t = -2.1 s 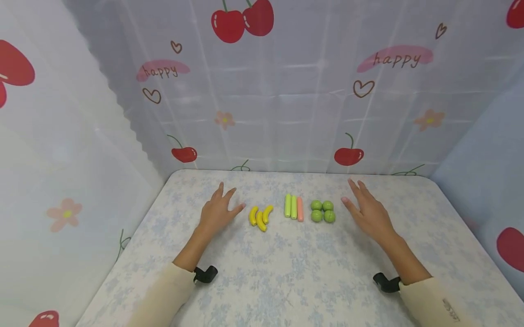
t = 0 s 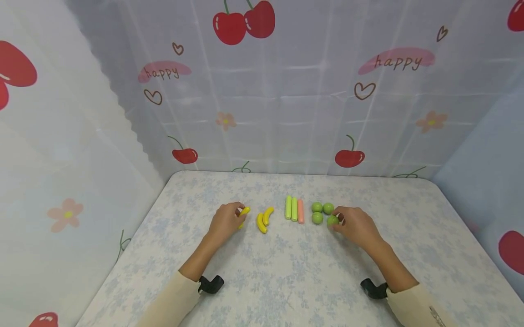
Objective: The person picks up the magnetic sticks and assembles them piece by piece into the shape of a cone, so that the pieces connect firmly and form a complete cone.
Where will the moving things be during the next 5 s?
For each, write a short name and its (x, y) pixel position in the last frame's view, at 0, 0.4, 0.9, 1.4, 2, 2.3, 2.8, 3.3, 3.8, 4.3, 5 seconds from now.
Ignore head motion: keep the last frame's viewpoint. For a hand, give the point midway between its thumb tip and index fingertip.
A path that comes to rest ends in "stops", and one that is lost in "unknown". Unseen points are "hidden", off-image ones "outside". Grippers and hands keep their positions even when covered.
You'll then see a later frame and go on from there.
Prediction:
yellow curved magnetic stick: (243, 215) (250, 223) (268, 238) (280, 254) (283, 264) stops
yellow curved magnetic stick: (267, 214) (267, 214) (267, 214) (267, 214) (267, 214) (267, 214) (267, 214) (266, 218) (266, 220) (271, 212) (288, 216)
green magnetic ball: (332, 222) (324, 220) (312, 225) (298, 236) (293, 244) (292, 248) (292, 249) (290, 248) (290, 249) (289, 248) (287, 244)
left hand: (249, 214) (257, 220) (276, 234) (288, 250) (292, 254) (292, 259) stops
right hand: (335, 222) (326, 222) (314, 228) (300, 238) (295, 246) (293, 239) (281, 211) (269, 217) (268, 220) (272, 214) (289, 219)

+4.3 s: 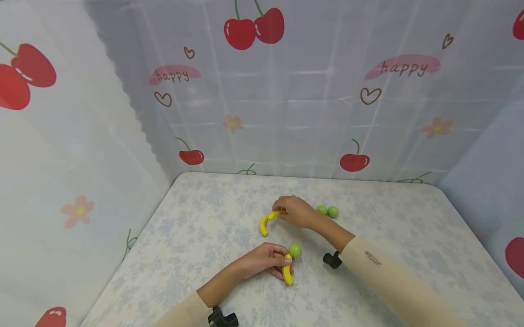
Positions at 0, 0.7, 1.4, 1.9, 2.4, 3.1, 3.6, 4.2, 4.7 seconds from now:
yellow curved magnetic stick: (287, 271) (288, 268) (288, 265) (289, 264) (290, 272) (293, 284) stops
yellow curved magnetic stick: (277, 213) (293, 218) (307, 228) (306, 235) (303, 239) (297, 245) stops
green magnetic ball: (295, 250) (292, 246) (290, 243) (290, 242) (289, 250) (285, 263) stops
green magnetic ball: (322, 219) (322, 219) (322, 219) (322, 219) (322, 219) (322, 219) (322, 219) (322, 223) (322, 232)
right hand: (277, 215) (294, 221) (308, 232) (308, 238) (304, 242) (298, 246) (319, 221) (323, 228) (322, 233)

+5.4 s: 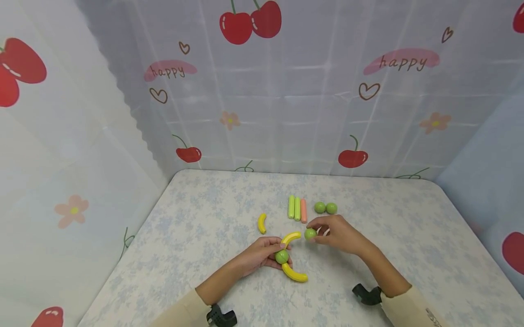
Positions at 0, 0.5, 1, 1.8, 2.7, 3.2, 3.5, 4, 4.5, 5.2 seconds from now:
yellow curved magnetic stick: (293, 275) (297, 277) (301, 281) (303, 288) (301, 288) (301, 288) (301, 289) (301, 289) (300, 288) (299, 284)
yellow curved magnetic stick: (290, 238) (291, 239) (289, 246) (286, 253) (286, 253) (286, 253) (286, 253) (285, 253) (284, 252) (282, 251)
yellow curved magnetic stick: (261, 223) (261, 223) (261, 223) (261, 223) (262, 223) (264, 227) (270, 222) (287, 219) (305, 229) (312, 238)
green magnetic ball: (282, 256) (284, 261) (285, 268) (285, 275) (285, 275) (284, 275) (285, 276) (284, 275) (283, 274) (281, 272)
green magnetic ball: (310, 234) (306, 236) (303, 238) (300, 246) (300, 247) (300, 247) (300, 247) (300, 248) (298, 246) (296, 243)
right hand: (312, 235) (308, 237) (305, 239) (302, 244) (266, 221) (267, 227) (274, 224) (292, 221) (310, 232) (316, 241)

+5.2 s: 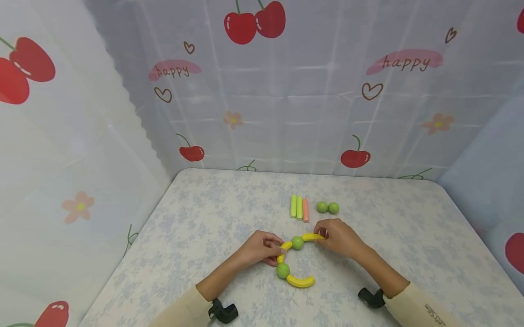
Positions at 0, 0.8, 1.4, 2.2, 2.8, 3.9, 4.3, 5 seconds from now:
yellow curved magnetic stick: (300, 282) (304, 278) (308, 271) (307, 271) (307, 271) (302, 264) (301, 263) (299, 260)
yellow curved magnetic stick: (283, 250) (280, 251) (278, 254) (278, 255) (278, 255) (270, 264) (269, 269) (272, 273)
yellow curved magnetic stick: (314, 237) (306, 234) (299, 232) (298, 232) (299, 233) (282, 233) (274, 235) (270, 239)
green magnetic ball: (297, 243) (292, 240) (285, 238) (283, 238) (284, 239) (270, 245) (266, 249) (264, 253)
left hand: (288, 249) (286, 246) (284, 248) (281, 228) (296, 229) (279, 234) (276, 236) (275, 239)
right hand: (317, 240) (312, 237) (306, 235) (319, 247) (319, 267) (308, 265) (305, 260) (302, 257)

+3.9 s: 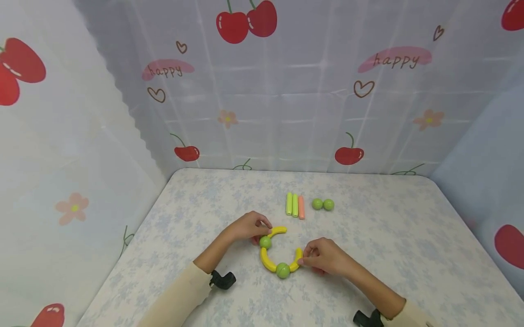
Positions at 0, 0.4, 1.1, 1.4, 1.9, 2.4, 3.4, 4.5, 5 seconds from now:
yellow curved magnetic stick: (297, 261) (296, 260) (294, 256) (299, 249) (299, 248) (302, 244) stops
yellow curved magnetic stick: (266, 262) (265, 266) (268, 270) (277, 268) (279, 268) (285, 267) stops
yellow curved magnetic stick: (277, 231) (269, 233) (266, 236) (265, 237) (268, 237) (270, 238) stops
green magnetic ball: (282, 271) (283, 271) (287, 273) (296, 265) (298, 263) (303, 260) stops
green magnetic ball: (265, 243) (261, 247) (260, 251) (264, 252) (266, 253) (270, 255) stops
green magnetic ball: (328, 204) (328, 204) (328, 204) (328, 204) (328, 204) (328, 204) (328, 204) (331, 213) (319, 215)
right hand: (303, 261) (300, 257) (297, 254) (299, 247) (300, 246) (302, 243) (318, 208) (330, 215) (320, 215)

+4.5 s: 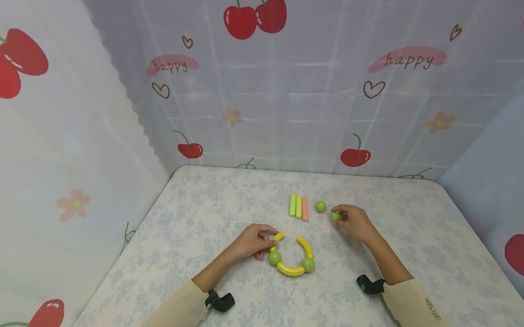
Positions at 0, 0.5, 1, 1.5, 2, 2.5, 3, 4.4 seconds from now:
green magnetic ball: (336, 216) (324, 217) (302, 226) (291, 232) stops
right hand: (335, 218) (325, 218) (303, 226) (292, 232) (296, 229) (308, 244) (306, 245) (306, 236)

